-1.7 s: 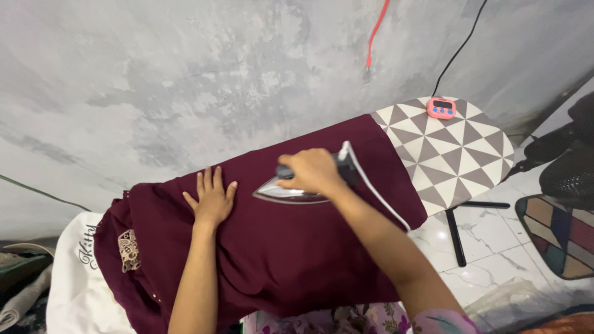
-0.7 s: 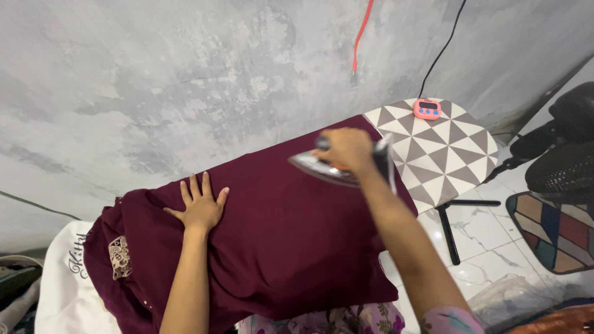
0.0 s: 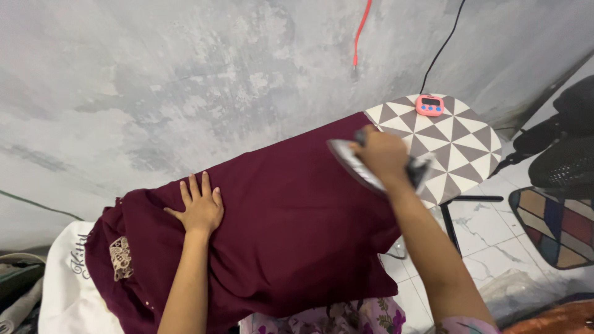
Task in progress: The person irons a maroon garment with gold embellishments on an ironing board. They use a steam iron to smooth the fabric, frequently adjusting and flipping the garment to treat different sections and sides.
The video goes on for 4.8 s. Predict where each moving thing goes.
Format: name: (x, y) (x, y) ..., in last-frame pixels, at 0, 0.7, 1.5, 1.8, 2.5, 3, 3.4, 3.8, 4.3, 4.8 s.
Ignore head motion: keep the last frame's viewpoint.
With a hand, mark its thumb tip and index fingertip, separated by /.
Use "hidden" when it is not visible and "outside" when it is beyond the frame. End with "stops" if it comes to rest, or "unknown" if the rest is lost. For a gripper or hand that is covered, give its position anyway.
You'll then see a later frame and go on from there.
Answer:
grey and orange steam iron: (379, 167) (381, 145) (418, 159) (405, 149) (347, 153) (307, 181) (400, 159) (311, 203) (322, 219) (352, 178)
left hand: (216, 189)/(204, 173) (217, 192)/(204, 176) (218, 192)/(204, 176) (218, 192)/(204, 176) (216, 190)/(202, 175) (199, 189)/(188, 174) (206, 191)/(191, 177) (205, 190)/(191, 176) (206, 190)/(191, 178) (199, 193)/(190, 181)
right hand: (349, 145)/(369, 134) (348, 119)/(370, 115) (387, 132)/(413, 125) (377, 123)/(400, 119) (319, 145)/(329, 126) (273, 184)/(277, 160) (364, 144)/(380, 128) (278, 208)/(284, 183) (290, 224)/(297, 200) (323, 172)/(335, 157)

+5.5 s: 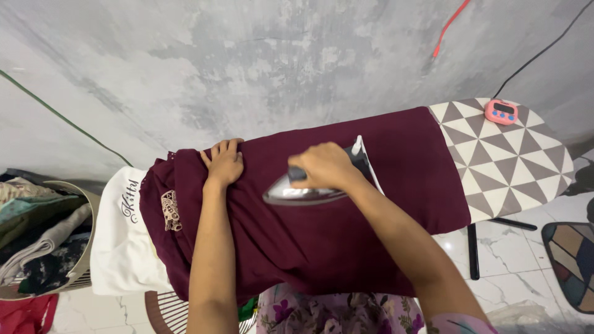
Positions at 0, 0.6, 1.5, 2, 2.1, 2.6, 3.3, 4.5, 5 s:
grey and orange steam iron: (320, 181) (324, 190) (329, 203) (333, 188) (352, 193) (469, 182) (496, 195) (437, 216) (457, 238)
maroon garment with gold embellishments: (302, 213) (302, 213) (302, 213) (302, 213) (302, 213) (302, 213) (298, 204) (291, 204) (284, 204)
left hand: (240, 155)/(242, 142) (240, 155)/(242, 141) (239, 154)/(241, 141) (240, 153)/(242, 140) (239, 153)/(241, 140) (323, 216)/(316, 195) (343, 332)/(350, 322) (256, 152)/(244, 136) (366, 128)/(350, 120)
right hand: (292, 188)/(300, 171) (298, 203)/(303, 183) (305, 215)/(311, 193) (304, 195)/(311, 172) (323, 197)/(331, 174) (440, 159)/(464, 155) (488, 165)/(517, 161) (411, 200)/(428, 187) (431, 222)/(451, 212)

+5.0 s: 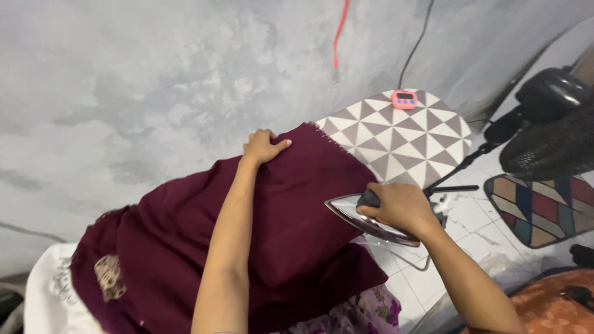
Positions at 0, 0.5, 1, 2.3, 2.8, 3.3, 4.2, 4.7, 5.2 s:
grey and orange steam iron: (382, 217) (424, 208) (430, 204) (350, 166) (369, 168) (350, 150) (307, 144) (334, 138) (309, 143)
maroon garment with gold embellishments: (237, 239) (245, 215) (240, 216) (246, 227) (246, 227) (247, 234) (245, 239) stops
left hand: (288, 145)/(274, 142) (299, 115)/(299, 99) (359, 160)/(370, 135) (234, 162)/(228, 154) (236, 159)/(226, 151) (219, 168)/(207, 163) (199, 189)/(198, 184) stops
right hand: (357, 210)/(373, 196) (405, 196)/(424, 187) (412, 188)/(434, 183) (332, 174)/(335, 155) (349, 172)/(356, 157) (326, 147)/(335, 130) (281, 142)/(288, 129) (312, 136)/(320, 124) (287, 145)/(294, 133)

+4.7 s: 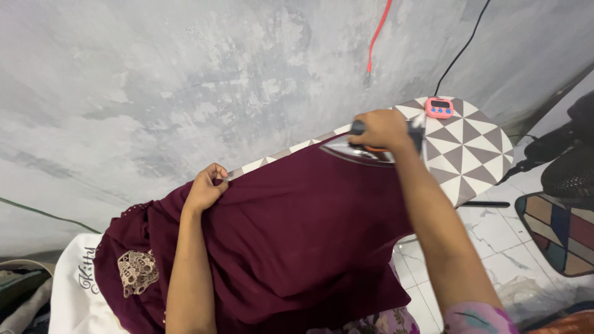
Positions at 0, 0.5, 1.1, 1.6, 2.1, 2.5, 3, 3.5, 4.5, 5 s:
grey and orange steam iron: (374, 145) (346, 148) (344, 149) (331, 152) (372, 142) (301, 165) (398, 147) (304, 165) (406, 154) (345, 197)
left hand: (226, 183)/(226, 177) (225, 186)/(225, 179) (226, 184)/(226, 178) (225, 184)/(226, 178) (225, 184)/(226, 176) (225, 183)/(225, 175) (227, 183)/(227, 176) (223, 176)/(221, 170) (256, 252)/(253, 237) (245, 238)/(238, 229)
right hand: (350, 141)/(360, 128) (323, 147)/(330, 135) (323, 149)/(329, 136) (310, 154)/(316, 141) (348, 140)/(358, 129) (276, 169)/(279, 154) (371, 139)/(382, 126) (281, 167)/(286, 154) (380, 146)/(396, 136) (322, 204)/(324, 181)

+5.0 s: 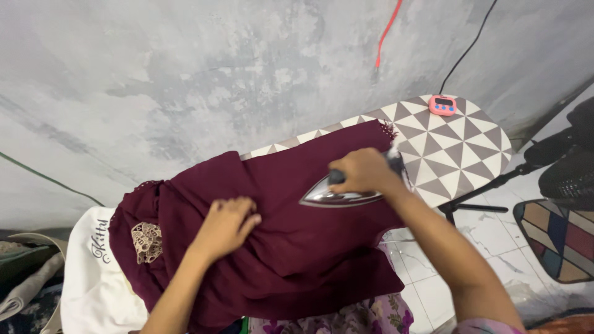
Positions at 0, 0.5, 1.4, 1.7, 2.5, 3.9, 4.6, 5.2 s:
grey and orange steam iron: (353, 186) (340, 186) (268, 165) (266, 166) (269, 166) (348, 150) (253, 167) (352, 156)
left hand: (256, 218)/(249, 210) (228, 168)/(219, 162) (202, 171)/(199, 164) (199, 176)/(196, 171) (199, 171)/(193, 161) (195, 173)/(190, 160) (195, 173)/(188, 160) (263, 174)/(258, 155)
right hand: (331, 191)/(334, 169) (318, 192)/(321, 170) (238, 168)/(247, 156) (238, 167)/(245, 151) (240, 167)/(251, 153) (320, 143)/(332, 132) (221, 168)/(232, 155) (331, 137)/(349, 122)

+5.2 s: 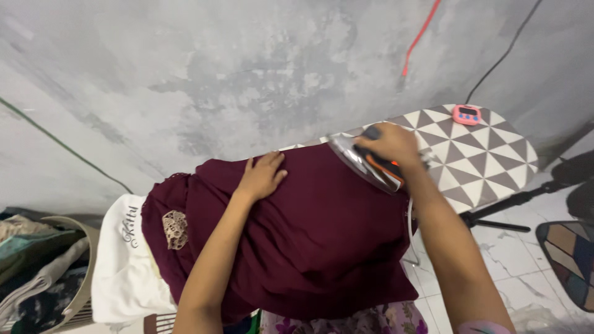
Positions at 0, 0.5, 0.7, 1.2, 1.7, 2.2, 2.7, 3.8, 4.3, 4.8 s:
grey and orange steam iron: (373, 161) (504, 149) (510, 159) (513, 159) (513, 159) (513, 159) (492, 145) (316, 163) (350, 169) (320, 158)
maroon garment with gold embellishments: (283, 230) (292, 225) (292, 221) (301, 230) (320, 223) (303, 227) (297, 229) (282, 233) (285, 233) (287, 232)
left hand: (284, 173)/(281, 155) (295, 158)/(294, 149) (315, 141)/(317, 135) (348, 195)/(345, 174) (376, 264)/(379, 227) (305, 171)/(301, 150) (268, 147)/(265, 144) (264, 141)/(261, 141) stops
right hand: (354, 141)/(372, 129) (550, 141)/(538, 146) (557, 156)/(541, 161) (425, 220)/(440, 219) (509, 260)/(514, 266) (500, 196)/(539, 185) (497, 142)/(521, 139) (291, 150)/(306, 138) (326, 160)/(341, 147) (295, 147)/(311, 136)

